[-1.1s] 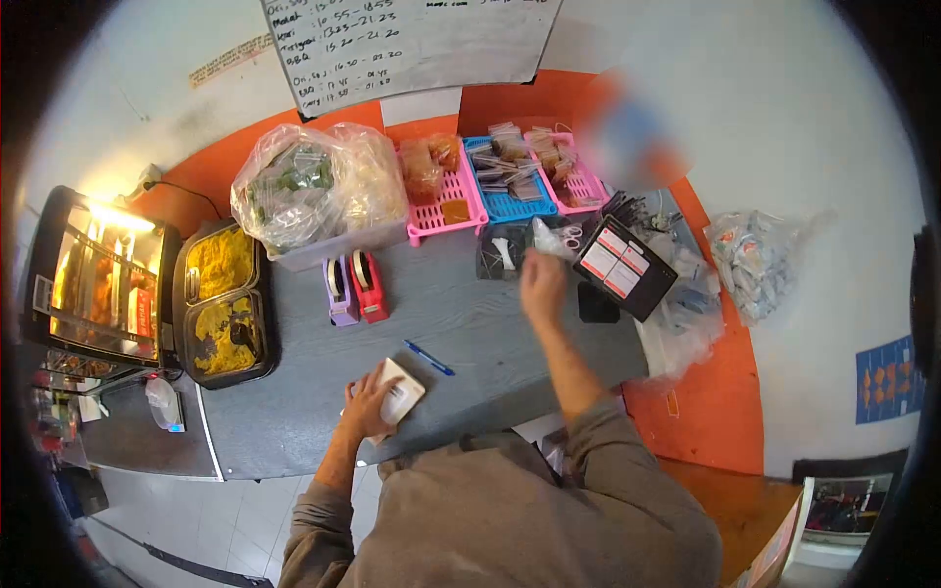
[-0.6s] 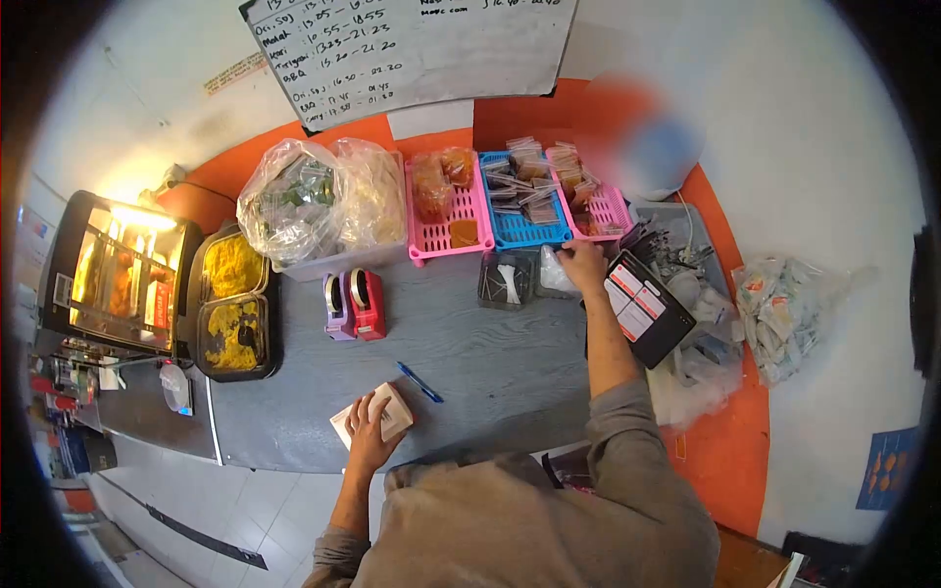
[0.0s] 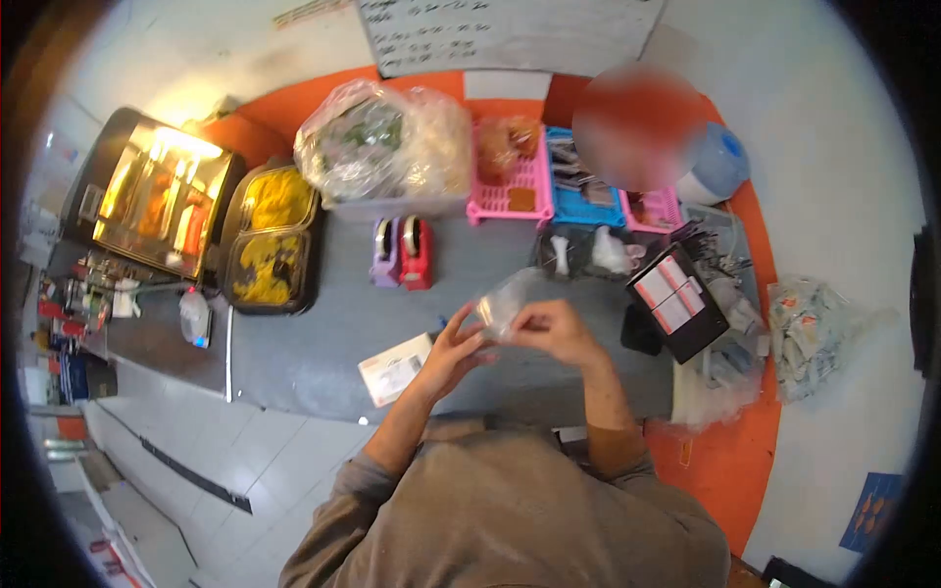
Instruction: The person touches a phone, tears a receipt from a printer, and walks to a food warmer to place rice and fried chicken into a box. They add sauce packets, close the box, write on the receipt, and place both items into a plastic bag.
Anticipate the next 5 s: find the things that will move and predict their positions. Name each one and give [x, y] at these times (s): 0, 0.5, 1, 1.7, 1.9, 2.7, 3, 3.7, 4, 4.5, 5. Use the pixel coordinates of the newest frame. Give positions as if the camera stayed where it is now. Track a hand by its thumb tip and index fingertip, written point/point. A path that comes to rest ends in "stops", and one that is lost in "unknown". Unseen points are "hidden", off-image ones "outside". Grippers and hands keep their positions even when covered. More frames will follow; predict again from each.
small clear plastic packet: [504, 304] [392, 336] [379, 346] hidden hidden hidden hidden hidden hidden hidden hidden
translucent plastic carrier bag: hidden hidden hidden hidden hidden [732, 397] [762, 425] [664, 514] [611, 572] outside outside
left hand: [475, 336]/[478, 314] [387, 364]/[382, 348] [397, 379]/[391, 369] [411, 382]/[414, 351] [404, 401]/[420, 372] [516, 376]/[502, 347] [645, 412]/[668, 387] [644, 471]/[645, 472] [614, 532]/[630, 532] outside outside
right hand: [528, 316]/[526, 311] [406, 340]/[401, 328] [396, 339]/[395, 332] [427, 353]/[430, 333] [553, 368]/[567, 359] [736, 408]/[735, 408] [767, 441]/[762, 442] [659, 550]/[680, 552] [639, 578]/[639, 569] outside outside

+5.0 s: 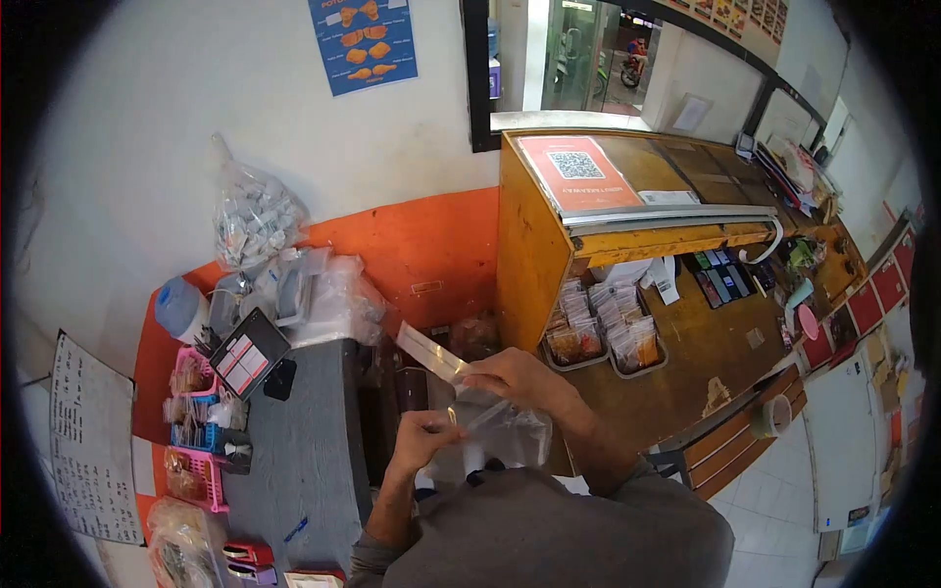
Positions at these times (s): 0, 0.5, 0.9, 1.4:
translucent plastic carrier bag: [491, 423] [441, 444] [423, 444] [382, 410]
left hand: [457, 429]/[459, 428] [437, 444]/[432, 432] [417, 445]/[412, 438] [319, 422]/[323, 435]
right hand: [470, 384]/[460, 372] [437, 434]/[454, 430] [437, 421]/[447, 416] [454, 370]/[461, 359]

